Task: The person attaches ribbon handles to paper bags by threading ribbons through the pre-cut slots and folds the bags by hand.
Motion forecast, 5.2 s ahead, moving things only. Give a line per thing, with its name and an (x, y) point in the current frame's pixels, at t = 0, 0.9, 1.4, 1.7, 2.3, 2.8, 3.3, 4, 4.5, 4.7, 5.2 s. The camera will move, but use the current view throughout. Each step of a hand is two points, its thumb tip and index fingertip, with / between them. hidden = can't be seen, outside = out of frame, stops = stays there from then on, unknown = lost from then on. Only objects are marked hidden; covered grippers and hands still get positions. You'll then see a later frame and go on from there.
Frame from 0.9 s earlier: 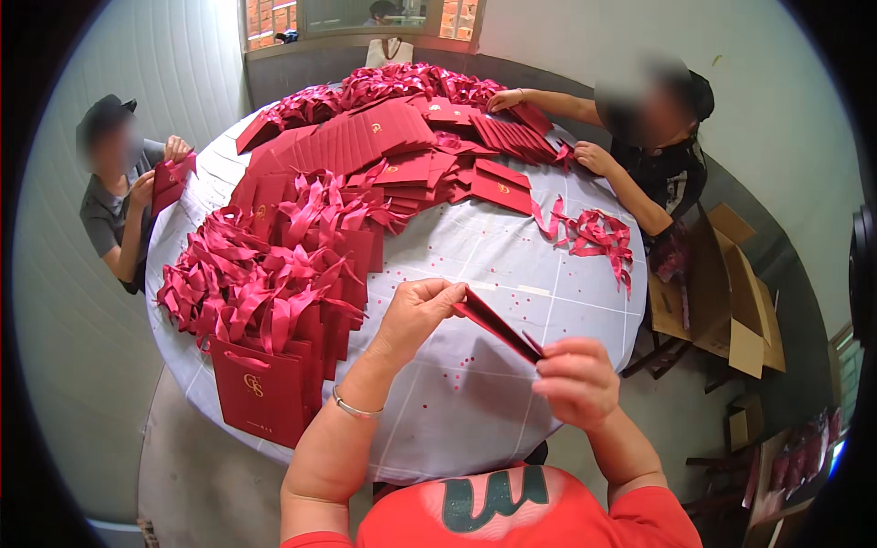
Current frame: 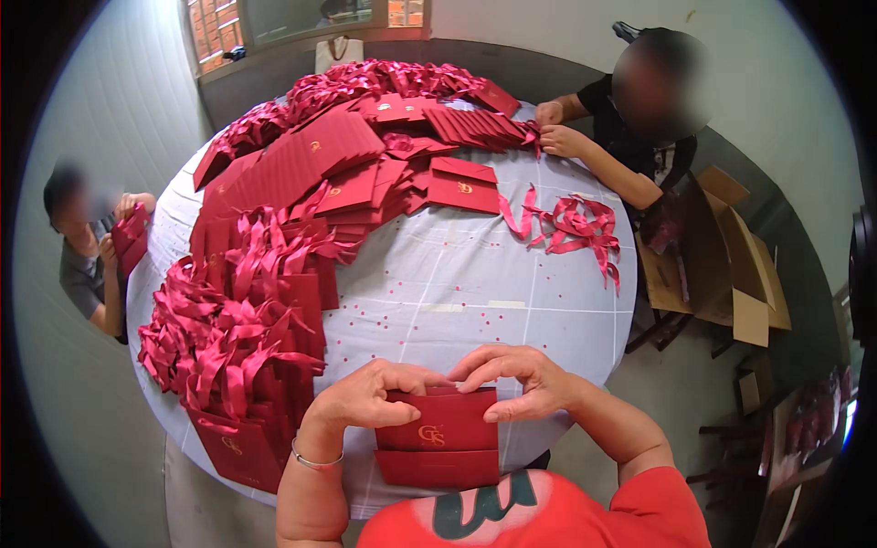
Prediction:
red paper bag with gold logo: (437, 436) (436, 442) (435, 428) (444, 439) (443, 440) (445, 440) (447, 445) (459, 447) stops
pink satin ribbon: hidden hidden (527, 314) (530, 339) (527, 345) (521, 352) (519, 365) (512, 395) (515, 388) (513, 387) (486, 403)
left hand: (414, 416)/(417, 412) (448, 395)/(428, 397) (426, 379)/(428, 383) (438, 400)/(449, 397) (435, 413)/(450, 402) (439, 403)/(451, 400) (443, 402)/(453, 399) (457, 414)/(455, 401) (461, 415)/(457, 401) (462, 415)/(461, 402) (454, 400)/(446, 392)
right hand: (483, 418)/(465, 390) (535, 249)/(536, 247) (470, 358)/(467, 350) (470, 385)/(467, 378) (475, 392)/(472, 384) (471, 400)/(468, 391) (472, 410)/(470, 406) (471, 397)/(485, 399) (463, 400)/(471, 404) (447, 362)/(452, 369) (509, 354)/(516, 370)

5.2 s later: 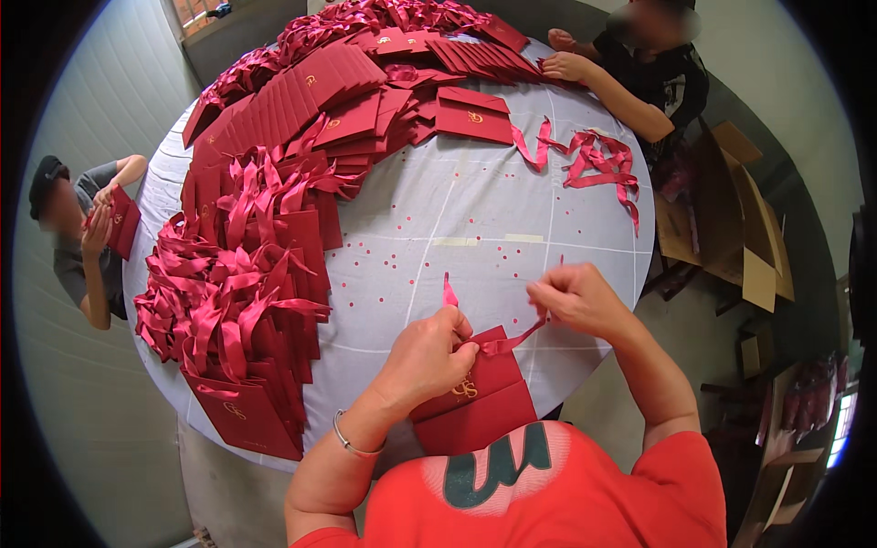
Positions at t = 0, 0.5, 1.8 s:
pink satin ribbon: (504, 347) (510, 356) (517, 335)
right hand: (529, 292)/(535, 310) (536, 366)/(543, 352) (580, 315)/(580, 300)

